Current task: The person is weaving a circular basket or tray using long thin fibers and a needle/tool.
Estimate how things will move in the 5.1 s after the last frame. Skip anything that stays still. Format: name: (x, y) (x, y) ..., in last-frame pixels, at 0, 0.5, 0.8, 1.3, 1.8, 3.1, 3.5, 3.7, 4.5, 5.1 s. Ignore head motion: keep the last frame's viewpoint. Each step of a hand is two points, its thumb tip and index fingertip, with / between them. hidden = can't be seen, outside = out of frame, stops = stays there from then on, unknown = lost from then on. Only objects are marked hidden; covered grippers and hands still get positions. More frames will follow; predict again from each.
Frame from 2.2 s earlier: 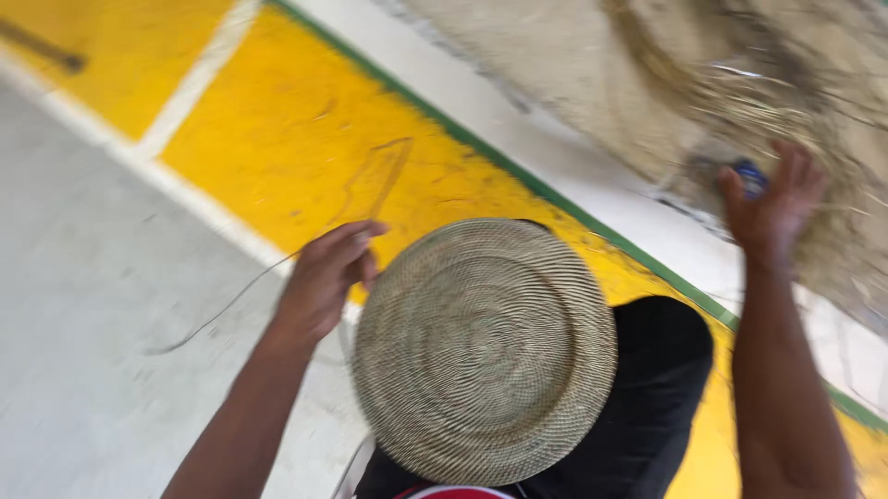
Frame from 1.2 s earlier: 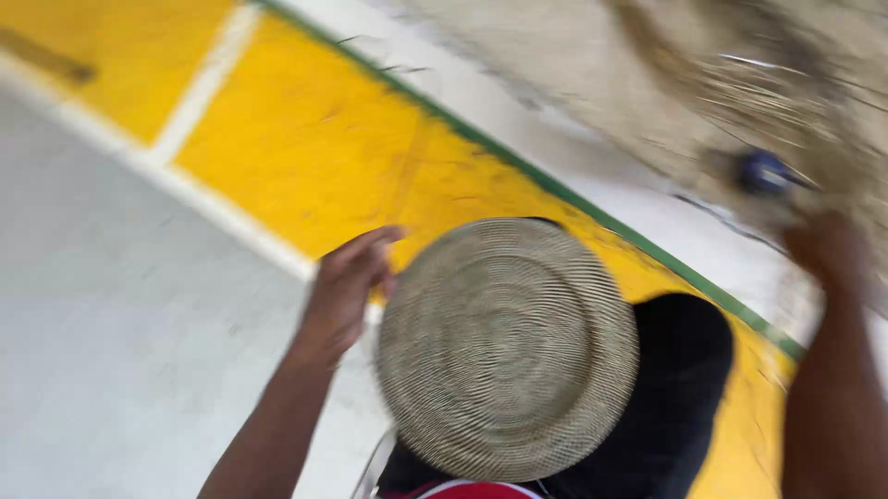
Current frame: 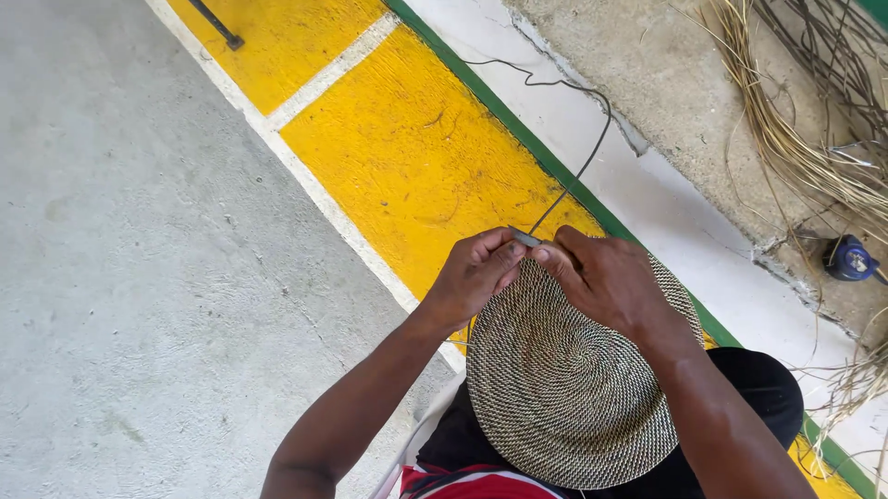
round woven fiber tray: (580, 366) (580, 366) (580, 366) (618, 353) (842, 366) outside outside outside outside outside
wooden-handled knife: (538, 244) (561, 244) (704, 280) (684, 335) outside outside outside outside outside outside
long dark fiber strand: (605, 103) (621, 118) (646, 157) (691, 230) stops
left hand: (520, 245)/(535, 254) (524, 248)/(540, 256) (480, 254)/(495, 259) (491, 338)/(501, 340) (763, 402)/(765, 383) (830, 473)/(824, 450) (832, 470)/(827, 447) (830, 471)/(822, 449) (838, 471)/(828, 446) (850, 482)/(838, 453)
right hand: (538, 253)/(558, 262) (573, 247)/(593, 242) (686, 268)/(700, 267) (642, 328)/(637, 320) (876, 375)/outside outside outside outside outside outside

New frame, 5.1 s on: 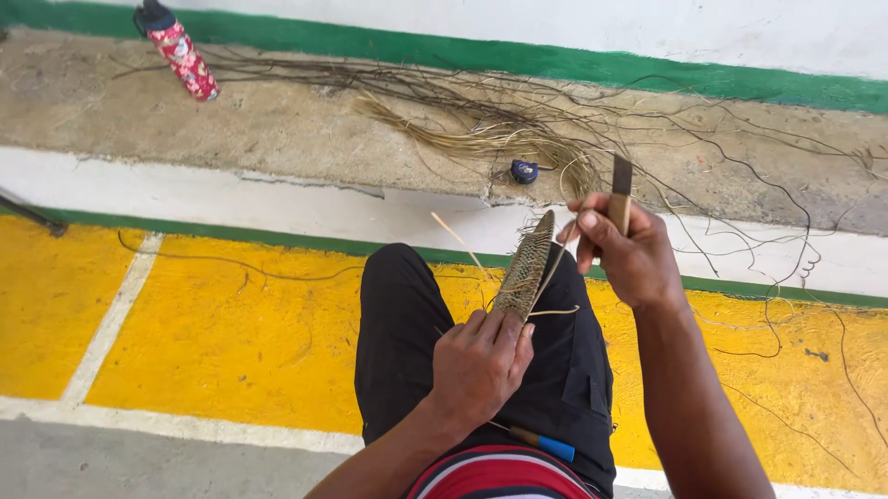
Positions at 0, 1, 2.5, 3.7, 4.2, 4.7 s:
round woven fiber tray: (524, 274) (345, 333) (511, 405) (517, 418) (441, 400) (348, 409)
wooden-handled knife: (620, 197) (548, 169) (526, 226) (545, 235) hidden hidden
left hand: (532, 331)/(518, 322) (429, 258)/(454, 271) (453, 298)/(468, 312) (469, 313)/(483, 321) (438, 312)/(441, 325) (441, 326)/(442, 340)
right hand: (588, 216)/(578, 210) (523, 181)/(516, 183) (494, 231)/(491, 224) (513, 247)/(506, 245) (580, 242)/(552, 235) (518, 266)/(508, 253)

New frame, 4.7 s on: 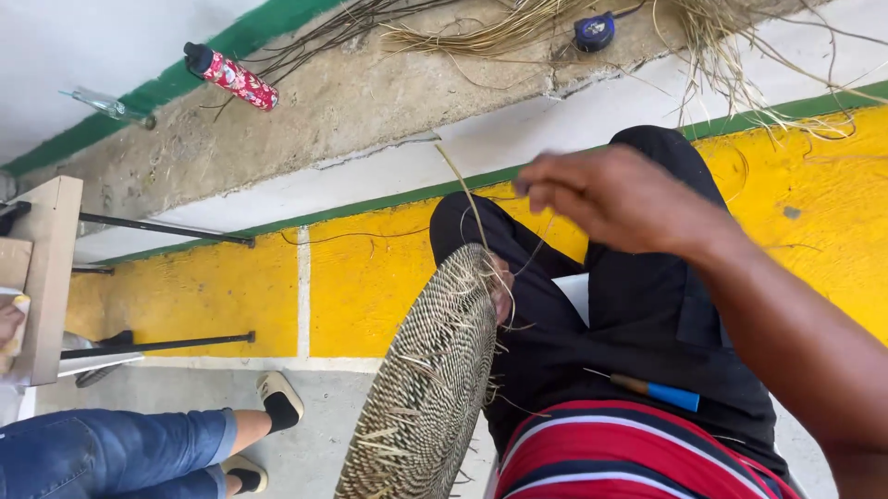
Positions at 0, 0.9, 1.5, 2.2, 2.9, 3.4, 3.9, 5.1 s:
round woven fiber tray: (423, 381) (608, 408) (622, 387) (626, 379) (615, 378) (613, 380) (600, 387) (601, 393)
wooden-handled knife: hidden (584, 253) (578, 234) (584, 221) (574, 208) (584, 196) (608, 177) (573, 220)
left hand: (492, 273)/(500, 285) (542, 273)/(555, 286) (541, 263)/(551, 279) (536, 262)/(554, 273) (533, 265)/(551, 270) (531, 268)/(548, 275) (525, 275)/(542, 283) (530, 275)/(550, 282)
right hand: (542, 203)/(527, 188) (599, 255)/(595, 237) (601, 234)/(592, 210) (594, 219)/(591, 199) (581, 211)/(579, 194) (589, 201)/(592, 183) (620, 180)/(615, 167) (579, 222)/(581, 206)

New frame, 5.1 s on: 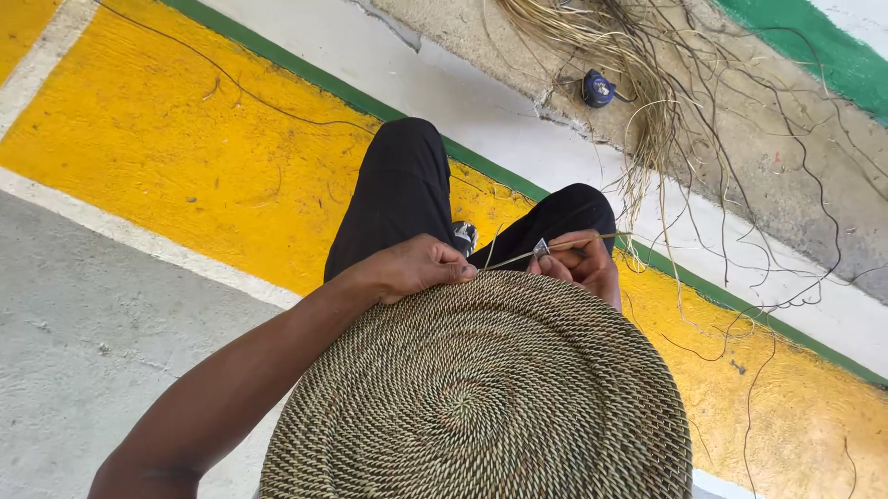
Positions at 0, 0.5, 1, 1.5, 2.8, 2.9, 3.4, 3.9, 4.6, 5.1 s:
round woven fiber tray: (468, 402) (464, 398) (451, 392) (458, 328) (462, 348) (461, 349) (443, 345) (443, 345) (424, 326) (451, 288)
wooden-handled knife: (541, 251) (556, 242) (601, 239) (630, 235) (618, 201) (630, 203) (685, 224) (607, 209) (714, 212) (533, 100)
left hand: (472, 270)/(477, 284) (473, 264)/(474, 279) (469, 255)/(469, 269) (475, 183)/(474, 190) (497, 225)/(496, 235) (491, 225)/(491, 235) (472, 227)/(471, 237) (466, 224)/(466, 236) (417, 195)/(422, 205) (380, 177)/(385, 186)
right hand: (545, 256)/(555, 245) (562, 251)/(571, 238) (603, 241)/(614, 228) (637, 238)/(656, 204) (610, 211)/(620, 206) (632, 208)/(643, 201) (687, 205)/(696, 203) (605, 224)/(617, 206) (720, 186)/(734, 176) (524, 104)/(526, 95)

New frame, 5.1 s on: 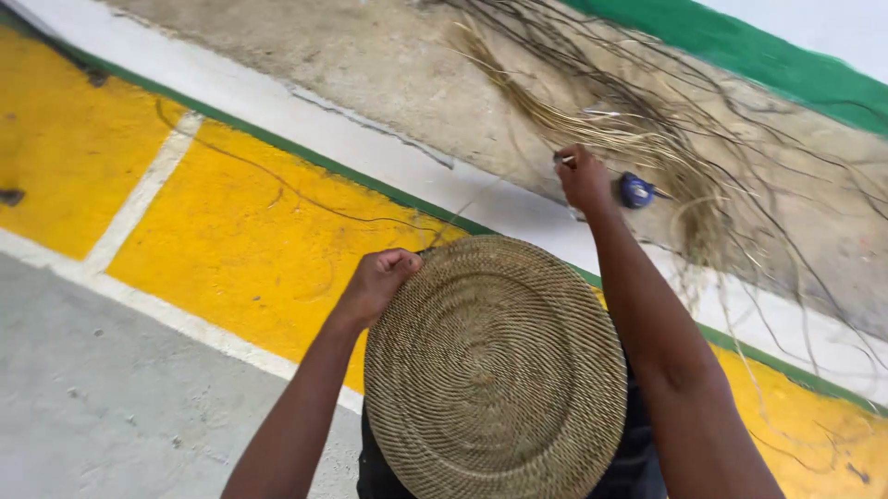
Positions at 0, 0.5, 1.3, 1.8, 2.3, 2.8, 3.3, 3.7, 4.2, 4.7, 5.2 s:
round woven fiber tray: (493, 369) (485, 346) (578, 289) (584, 388) (617, 428) (615, 424) (608, 387) (608, 375) (601, 361) stops
wooden-handled knife: (566, 162) (599, 146) stops
left hand: (416, 262)/(421, 267) (413, 252)/(413, 259) (660, 398)/(650, 348) (645, 423)/(661, 408) (645, 444)/(673, 441) (650, 481)/(668, 466) (691, 393)/(689, 381) (669, 363)/(696, 354) (669, 345)/(702, 341) (668, 335)/(704, 335) (664, 330)/(702, 327)
right hand: (557, 167)/(559, 157) (584, 177)/(589, 165) (623, 353)/(647, 288) (662, 392)/(659, 364) (660, 438)/(712, 426) (659, 447)/(679, 438) (695, 343)/(690, 343) (727, 361)/(718, 366) (716, 384)/(741, 384) (720, 378)/(746, 384) (692, 360)/(716, 366)

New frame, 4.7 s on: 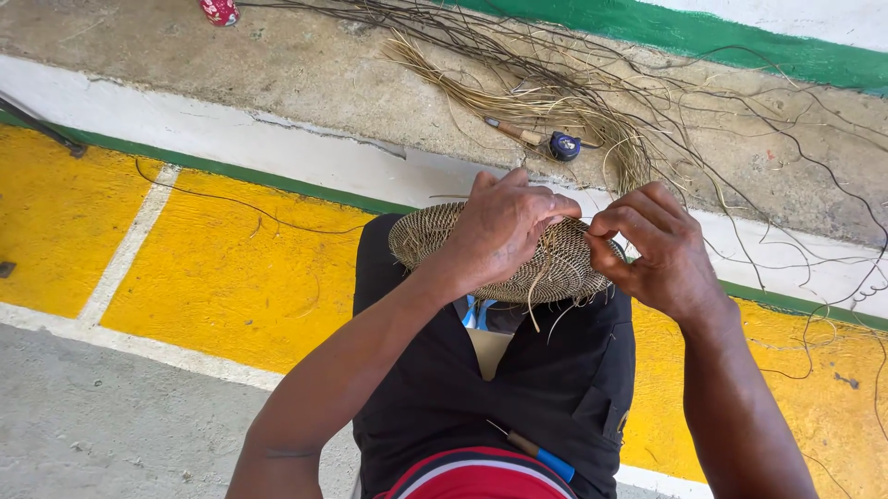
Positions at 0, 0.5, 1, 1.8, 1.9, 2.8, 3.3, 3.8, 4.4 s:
left hand: (549, 222)/(576, 215) (547, 221)/(574, 210) (553, 222)/(578, 203) (542, 222)/(549, 218) (541, 217)/(553, 209) (536, 217)/(562, 208) (537, 218)/(561, 208) (531, 215)/(564, 197) (530, 219)/(536, 217)
right hand: (591, 241)/(599, 231) (568, 233)/(578, 226) (572, 232)/(585, 230) (580, 178)/(569, 177) (576, 191)/(562, 185) (604, 201)/(594, 201) (574, 235)/(579, 218) (559, 228)/(571, 224) (562, 228)/(564, 211)

